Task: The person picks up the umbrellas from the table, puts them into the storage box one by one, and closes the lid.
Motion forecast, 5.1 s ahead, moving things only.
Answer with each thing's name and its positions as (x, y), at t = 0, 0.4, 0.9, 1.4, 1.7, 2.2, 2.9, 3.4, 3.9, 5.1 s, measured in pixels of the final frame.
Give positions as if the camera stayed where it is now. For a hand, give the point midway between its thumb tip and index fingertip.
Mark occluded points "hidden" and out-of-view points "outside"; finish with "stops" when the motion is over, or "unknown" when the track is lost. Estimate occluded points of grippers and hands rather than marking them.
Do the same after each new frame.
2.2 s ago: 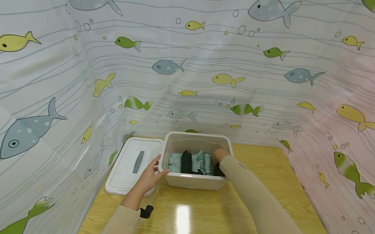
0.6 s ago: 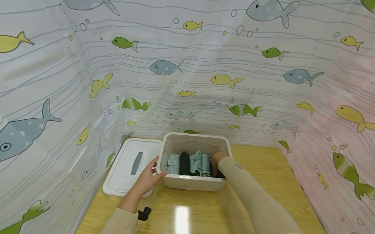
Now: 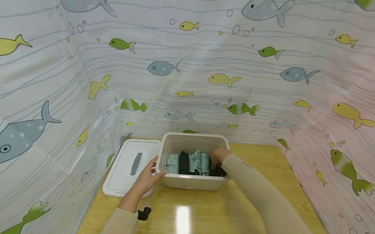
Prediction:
left hand: (158, 164) (158, 164) (158, 164) (158, 164) (158, 164) (158, 165) (158, 165) (158, 164) (152, 163) (133, 163)
right hand: (212, 168) (212, 165) (214, 162) (217, 162) (219, 163) (224, 166) stops

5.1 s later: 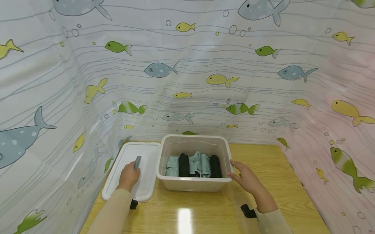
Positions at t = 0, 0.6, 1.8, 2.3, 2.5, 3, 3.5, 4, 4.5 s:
white box lid with gray handle: (135, 167) (135, 167) (134, 165) (134, 158) (131, 157) (136, 150) (154, 147) (174, 146) (183, 153)
left hand: (132, 166) (131, 169) (131, 165) (130, 158) (127, 157) (130, 149) (148, 146) (168, 146) (178, 152)

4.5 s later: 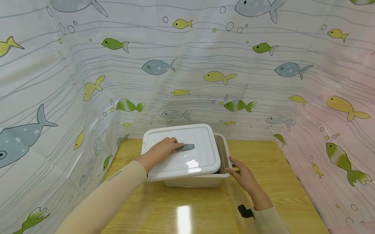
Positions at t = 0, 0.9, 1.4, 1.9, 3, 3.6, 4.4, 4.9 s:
white box lid with gray handle: (181, 150) (189, 151) (187, 151) (187, 150) (193, 151) (193, 151) (196, 148) (196, 147)
left hand: (176, 149) (182, 148) (168, 148) (150, 152) (156, 152) (166, 156) (170, 153) unknown

